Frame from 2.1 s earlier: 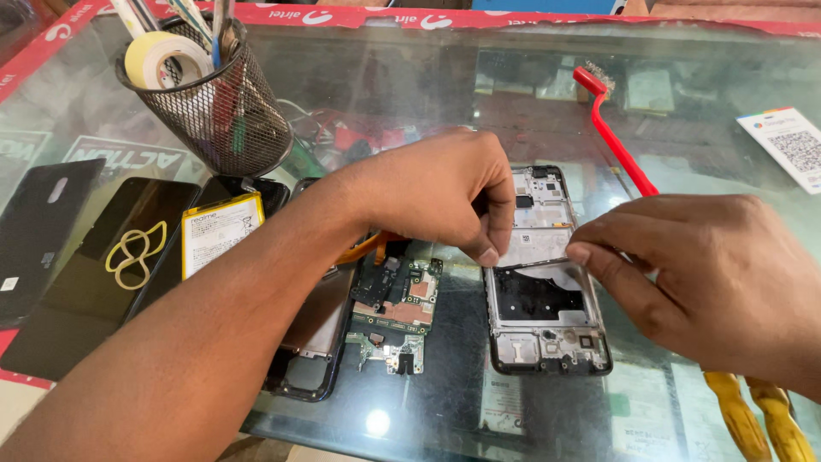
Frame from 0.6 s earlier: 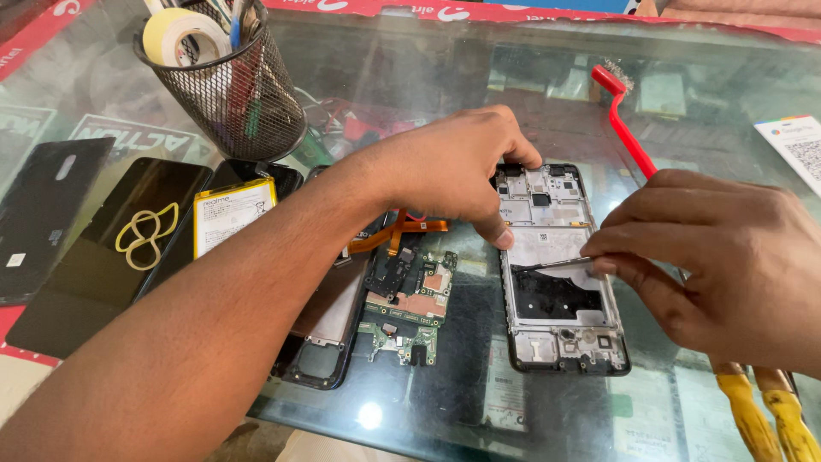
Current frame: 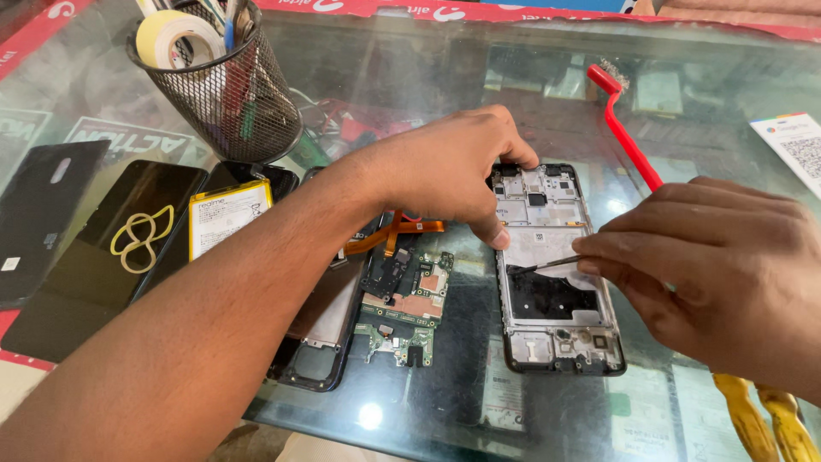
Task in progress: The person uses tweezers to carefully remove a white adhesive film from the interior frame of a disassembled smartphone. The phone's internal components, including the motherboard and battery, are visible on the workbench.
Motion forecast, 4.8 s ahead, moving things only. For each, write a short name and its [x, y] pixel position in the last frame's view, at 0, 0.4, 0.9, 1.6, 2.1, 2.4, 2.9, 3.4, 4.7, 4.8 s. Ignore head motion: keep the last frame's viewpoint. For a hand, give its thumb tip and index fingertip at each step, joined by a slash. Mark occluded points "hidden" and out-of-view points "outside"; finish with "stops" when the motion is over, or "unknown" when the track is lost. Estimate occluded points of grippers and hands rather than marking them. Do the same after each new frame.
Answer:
thin metal tweezers: [562, 262] [558, 274] [561, 274] [581, 278] [577, 263] [580, 263] [577, 264] [569, 268] [573, 283] [573, 282]
silver and black smartphone inner frame: [555, 268] [556, 269] [559, 269] [558, 272] [551, 277] [557, 281] [556, 282] [548, 283] stops
left hand: [495, 250]/[532, 180] [492, 251]/[527, 176] [500, 248]/[531, 192] [495, 245]/[532, 203] [494, 252]/[534, 203] stops
right hand: [597, 271]/[585, 245] [594, 288]/[598, 268] [614, 284]/[603, 273] [614, 295]/[604, 274] [600, 267]/[619, 267] [595, 259]/[609, 255] [608, 261]/[608, 237] [596, 274]/[597, 255] [596, 295]/[619, 293] [590, 291]/[606, 287]

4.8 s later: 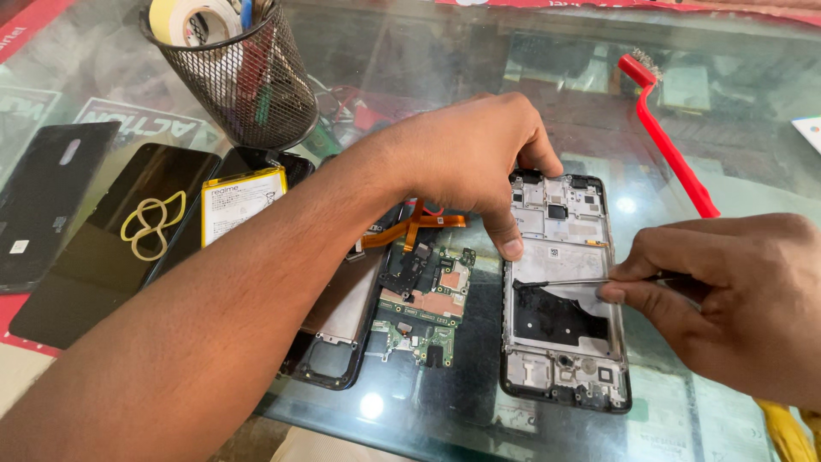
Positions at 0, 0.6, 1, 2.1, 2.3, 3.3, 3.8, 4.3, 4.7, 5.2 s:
thin metal tweezers: [586, 281] [586, 286] [577, 277] [615, 255] [616, 257] [611, 266] [604, 276] [595, 282] [600, 289] [606, 286]
silver and black smartphone inner frame: [564, 287] [561, 287] [552, 276] [561, 268] [562, 267] [567, 268] [565, 267] stops
left hand: [501, 256]/[553, 194] [493, 252]/[550, 188] [484, 243]/[534, 188] [490, 241]/[523, 168] [492, 245]/[525, 170] [497, 247]/[527, 168] [496, 247]/[525, 172] [497, 250]/[528, 161] [488, 244]/[516, 159] [489, 243]/[521, 164]
right hand: [603, 291]/[620, 287] [634, 288]/[619, 288] [622, 276]/[623, 280] [657, 261]/[661, 255] [651, 238]/[654, 251] [650, 260]/[669, 258] [632, 286]/[632, 269] [679, 294]/[628, 272] [660, 305]/[622, 295] [632, 299]/[630, 283]

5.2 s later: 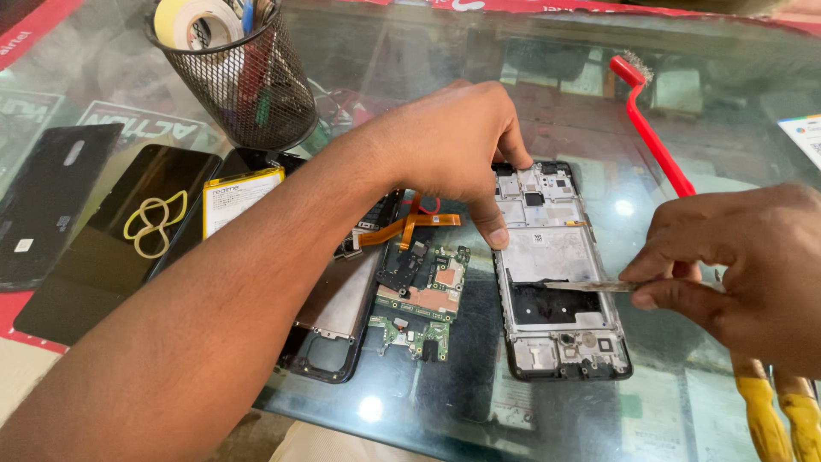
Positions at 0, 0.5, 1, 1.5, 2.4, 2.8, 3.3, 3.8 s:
thin metal tweezers: [603, 286] [585, 279] [603, 277] [608, 280] [591, 284] [619, 279] [602, 280] [604, 283]
silver and black smartphone inner frame: [557, 268] [552, 269] [553, 268] [552, 269] [541, 268] [557, 259] [541, 260] [549, 261]
left hand: [486, 244]/[518, 166] [486, 247]/[521, 166] [484, 244]/[517, 170] [481, 246]/[515, 171] [475, 241]/[505, 162] [486, 233]/[516, 165] [470, 234]/[501, 161] [484, 239]/[517, 158]
right hand: [628, 299]/[627, 283] [660, 295]/[624, 276] [650, 277]/[636, 266] [641, 289]/[634, 272] [656, 285]/[610, 277] [656, 293]/[647, 274] [646, 288]/[655, 267] [685, 314]/[663, 290]

